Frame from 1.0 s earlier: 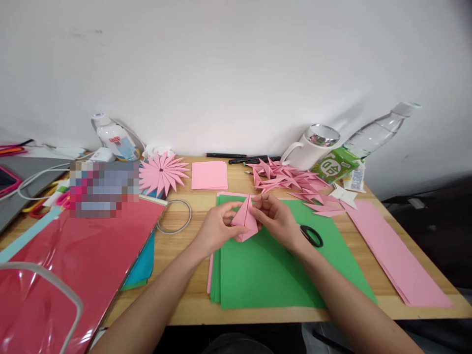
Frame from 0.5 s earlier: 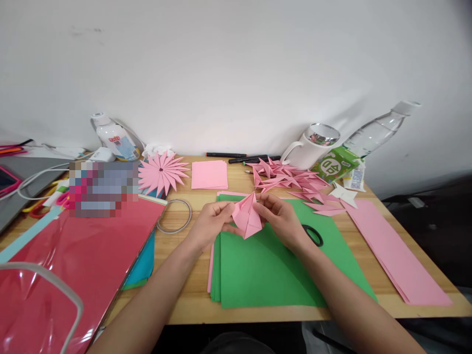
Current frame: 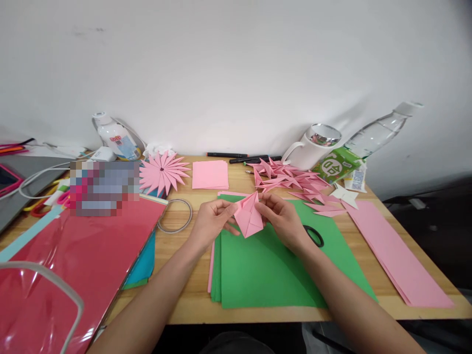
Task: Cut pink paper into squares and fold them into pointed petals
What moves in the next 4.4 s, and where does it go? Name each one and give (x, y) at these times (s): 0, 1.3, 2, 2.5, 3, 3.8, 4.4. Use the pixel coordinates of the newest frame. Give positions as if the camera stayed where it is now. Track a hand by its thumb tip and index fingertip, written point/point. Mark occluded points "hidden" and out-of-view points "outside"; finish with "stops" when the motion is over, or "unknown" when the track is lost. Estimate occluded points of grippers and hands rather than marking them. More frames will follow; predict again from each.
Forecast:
folded pink paper petal: (249, 216) (248, 222) (250, 219) (253, 219) (253, 224) (252, 239) (249, 232)
left hand: (245, 207)/(240, 210) (254, 219)/(238, 225) (254, 219)/(249, 208) (249, 225)/(254, 220) (259, 224)/(250, 232) (268, 238)/(257, 246) (263, 234)/(256, 241)
right hand: (255, 203)/(254, 202) (245, 221)/(249, 208) (249, 214)/(249, 205) (256, 203)/(256, 211) (251, 212)/(253, 209) (249, 213)/(256, 218) (246, 214)/(252, 219)

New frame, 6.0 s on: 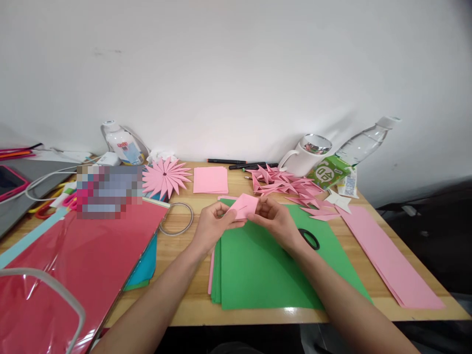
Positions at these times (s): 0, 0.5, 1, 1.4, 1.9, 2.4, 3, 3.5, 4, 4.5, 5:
folded pink paper petal: (244, 207) (239, 217) (242, 221) (242, 221) (243, 220) (243, 219) (244, 217) (243, 220) (245, 229) (244, 223) (244, 220)
left hand: (245, 212)/(237, 216) (247, 215)/(242, 225) unknown
right hand: (250, 215)/(252, 205) (247, 219)/(251, 211) (248, 219)/(251, 216) (246, 220)/(249, 215) (246, 221)/(248, 214) (248, 217)/(247, 213) (250, 216)/(245, 211) (250, 214)/(245, 214) (247, 216)/(242, 216) (249, 215)/(245, 215) (253, 214)/(247, 214)

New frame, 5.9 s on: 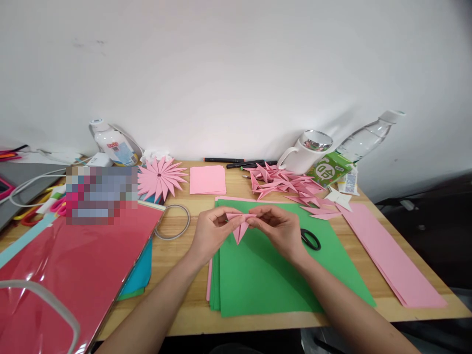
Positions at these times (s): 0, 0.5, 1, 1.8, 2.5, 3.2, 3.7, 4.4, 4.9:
folded pink paper petal: (240, 227) (242, 230) (239, 227) (239, 212) (238, 215) (237, 215) (236, 215) (234, 213) (239, 215)
left hand: (249, 219)/(244, 218) (247, 219)/(245, 224) (245, 217)/(242, 222) (246, 220)/(243, 216) (246, 220)/(242, 221) (245, 221)/(237, 221) (245, 221)/(237, 222) (243, 217)/(233, 219) (245, 221)/(233, 225)
right hand: (248, 222)/(251, 215) (249, 221)/(254, 226) (244, 223)/(248, 219) (245, 220)/(245, 214) (244, 224)/(244, 219) (242, 225)/(244, 223) (242, 225)/(244, 222) (243, 224)/(249, 230) (238, 232)/(243, 235)

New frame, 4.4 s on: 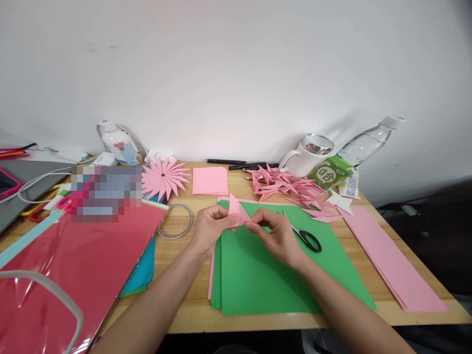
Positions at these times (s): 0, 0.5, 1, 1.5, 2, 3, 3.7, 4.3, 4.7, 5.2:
folded pink paper petal: (237, 212) (241, 215) (244, 219) (251, 211) (237, 217) (234, 218) (233, 221) (234, 223) (233, 225) (236, 228)
left hand: (245, 217)/(236, 219) (247, 220)/(236, 225) (249, 218)/(240, 226) (251, 220)/(239, 233) (248, 216)/(239, 226) (241, 219)/(243, 216) (234, 221)/(238, 216) (233, 223)/(236, 218) (234, 225)/(237, 220) (238, 229)/(236, 224)
right hand: (246, 224)/(252, 230) (240, 232)/(245, 235) (243, 232)/(245, 226) (249, 224)/(250, 222) (243, 222)/(242, 228) (245, 226)/(245, 224) (247, 225)/(243, 226) (249, 225)/(250, 215) (249, 227)/(242, 219) (248, 229)/(240, 215)

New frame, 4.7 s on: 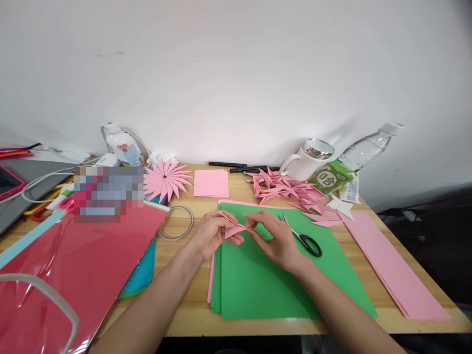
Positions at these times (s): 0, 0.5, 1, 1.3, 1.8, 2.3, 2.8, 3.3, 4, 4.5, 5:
folded pink paper petal: (234, 227) (237, 231) (239, 225) (243, 223) (247, 219) (246, 220) (245, 222) (248, 223) (248, 221) (251, 226) (248, 225)
left hand: (235, 227)/(237, 222) (238, 232)/(236, 227) (249, 227)/(242, 224) (247, 225)/(239, 228) (242, 213)/(243, 224) (242, 218)/(245, 230) (241, 223)/(242, 228) (243, 222)/(244, 232) (247, 222)/(244, 232) (256, 230)/(242, 235) (254, 222)/(242, 232)
right hand: (250, 230)/(242, 221) (248, 232)/(240, 218) (242, 232)/(243, 226) (242, 225)/(244, 227) (248, 222)/(249, 221) (249, 220)/(250, 220) (246, 226)/(246, 223) stops

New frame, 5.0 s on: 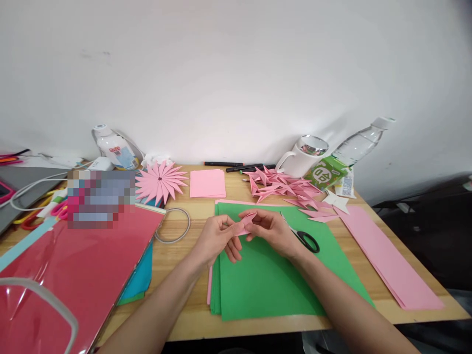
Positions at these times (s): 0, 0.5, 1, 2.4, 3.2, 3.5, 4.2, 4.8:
left hand: (251, 222)/(240, 232) (248, 223)/(243, 236) (247, 224)/(244, 234) (255, 232)/(245, 238) (251, 220)/(245, 233) (250, 219)/(244, 232) (251, 221)/(246, 221) (243, 224)/(243, 219)
right hand: (245, 226)/(239, 220) (247, 220)/(243, 222) (244, 227)/(246, 222) (244, 221)/(247, 228) (244, 223)/(245, 225) (244, 220)/(243, 223) (249, 216)/(248, 216) (242, 224)/(245, 215)

